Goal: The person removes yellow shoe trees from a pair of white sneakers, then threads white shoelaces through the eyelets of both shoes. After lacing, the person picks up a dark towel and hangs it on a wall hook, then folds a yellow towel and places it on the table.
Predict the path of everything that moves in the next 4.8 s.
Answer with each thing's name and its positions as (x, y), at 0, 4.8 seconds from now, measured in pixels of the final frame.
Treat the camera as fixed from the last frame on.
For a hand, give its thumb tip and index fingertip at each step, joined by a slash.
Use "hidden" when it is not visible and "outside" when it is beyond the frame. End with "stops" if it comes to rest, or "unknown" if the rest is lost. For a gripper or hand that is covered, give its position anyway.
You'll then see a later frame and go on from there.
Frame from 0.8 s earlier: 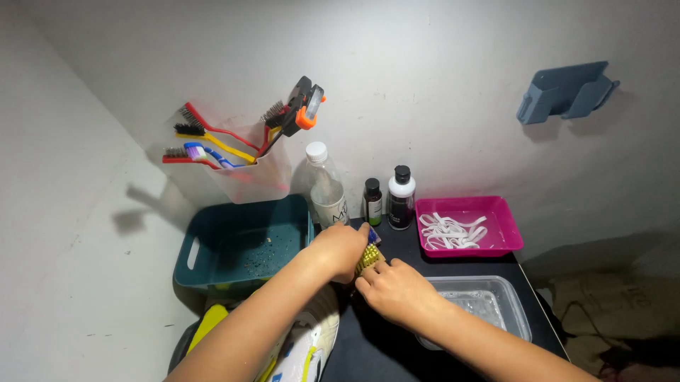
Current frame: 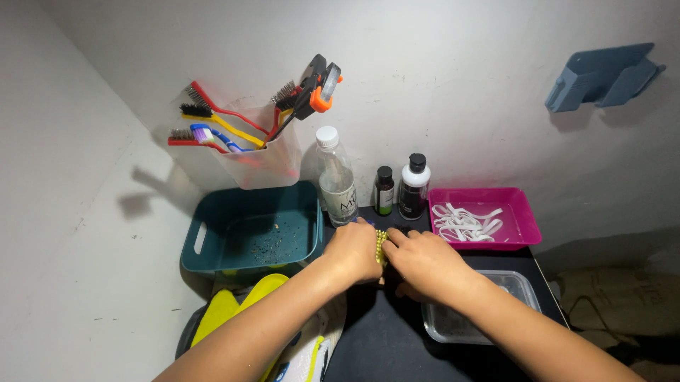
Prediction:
yellow insole: (261, 294) (265, 338)
left hand: (378, 260)/(357, 225) outside
right hand: (406, 290)/(393, 249) outside

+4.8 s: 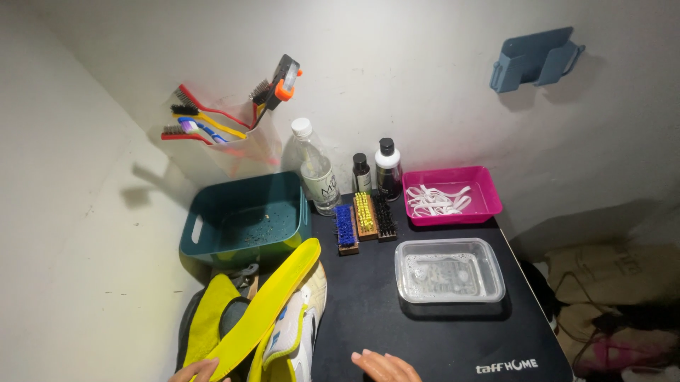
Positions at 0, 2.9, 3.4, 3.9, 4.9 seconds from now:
yellow insole: (260, 310) hidden (271, 369) (271, 364) outside
white sneaker with yellow lining: (291, 334) (267, 339) (273, 339) (282, 344) (289, 347)
left hand: outside/(218, 360) (236, 289)/(250, 273) (238, 299)/(248, 280) (236, 365)/(237, 316) (248, 374)/(253, 339)

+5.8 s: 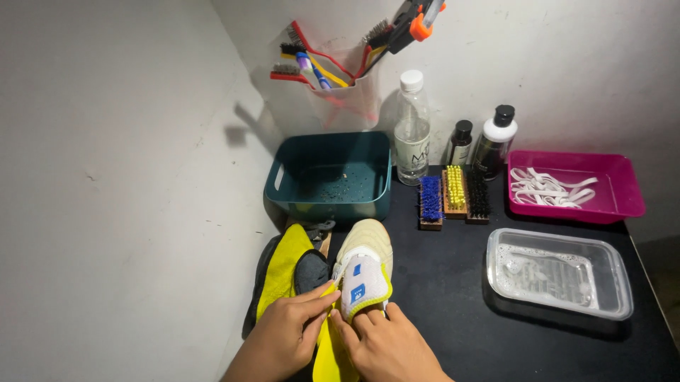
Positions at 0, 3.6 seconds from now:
yellow insole: (333, 350) (366, 340)
white sneaker with yellow lining: (361, 297) (384, 297)
left hand: (331, 319)/(342, 290) (371, 300)/(371, 259)

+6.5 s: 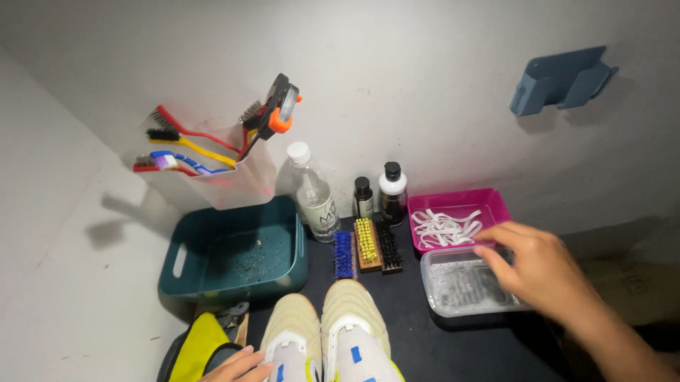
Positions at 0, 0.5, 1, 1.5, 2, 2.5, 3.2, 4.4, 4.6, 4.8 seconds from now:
white sneaker with yellow lining: (291, 350) (293, 297) hidden hidden hidden hidden hidden hidden hidden hidden
white shoelace: (446, 227) (436, 222) (441, 224) (470, 165) (459, 164) (458, 165) (469, 156) (483, 196) (478, 171) (485, 189)
left hand: outside/(278, 366) (326, 331)/(331, 302) (441, 254)/(422, 244) (507, 196)/(474, 151) (448, 130)/(464, 127) (468, 148)/(473, 138) (496, 123)/(487, 152) (492, 195)/(505, 172) (473, 166)/(507, 149) (494, 192)/(518, 182)
right hand: (479, 250)/(477, 242) (451, 220)/(455, 217) (463, 218)/(468, 217) (496, 142)/(491, 144) (521, 162)/(511, 153) (496, 157)/(488, 157) (523, 163)/(482, 171) (504, 163)/(485, 176) (509, 165)/(490, 174) (496, 184)/(487, 179)

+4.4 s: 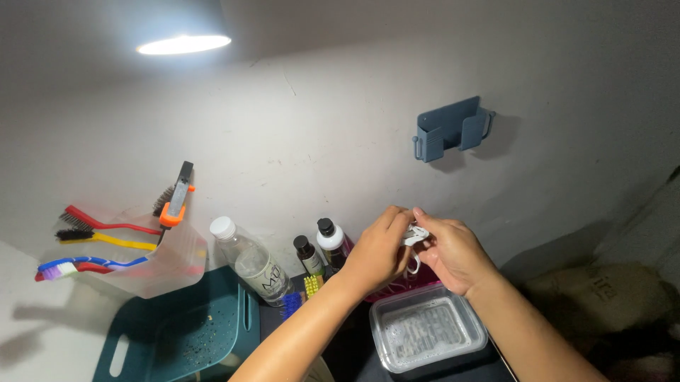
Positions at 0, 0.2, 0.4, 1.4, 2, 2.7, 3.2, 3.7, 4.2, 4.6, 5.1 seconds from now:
white shoelace: (414, 238) (401, 216) (413, 232) (422, 227) (412, 235) (406, 229) (377, 253) (307, 357) outside outside outside
left hand: (410, 242)/(416, 218) (383, 218)/(408, 199) (404, 242)/(424, 230) (419, 212)/(433, 213) (408, 214)/(408, 248) (401, 204)/(414, 226) (379, 264)/(379, 244) (313, 381)/(305, 345) (242, 376)/(251, 348) outside outside
right hand: (416, 209)/(404, 223) (415, 214)/(405, 221) (411, 230)/(405, 226) (439, 221)/(434, 220) (422, 230)/(424, 229) (401, 243)/(412, 228) (391, 267)/(389, 251) (322, 341)/(317, 338) (297, 370)/(286, 360) (232, 374)/(247, 370) outside

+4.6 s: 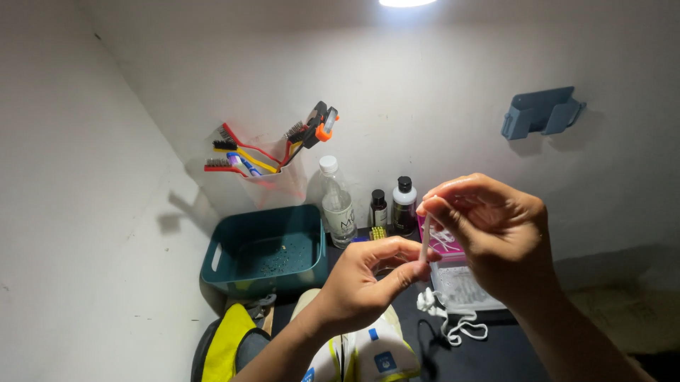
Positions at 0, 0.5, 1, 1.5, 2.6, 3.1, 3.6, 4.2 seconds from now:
white shoelace: (436, 302) (393, 284) (355, 261) (373, 311) (417, 299) (435, 305) (366, 270) (329, 262)
left hand: (426, 269)/(434, 259) (326, 206)/(340, 204) (200, 162)/(200, 164) (207, 159)/(211, 163) (396, 253)/(406, 242) (423, 269)/(429, 259) (333, 184)/(347, 191) (151, 168)/(159, 164)
right hand: (430, 205)/(430, 212) (417, 319)/(427, 332) (461, 317)/(438, 289) (514, 381)/(492, 362) (431, 254)/(431, 254) (428, 253)/(435, 251) (392, 301)/(390, 318) (423, 309)/(413, 319)

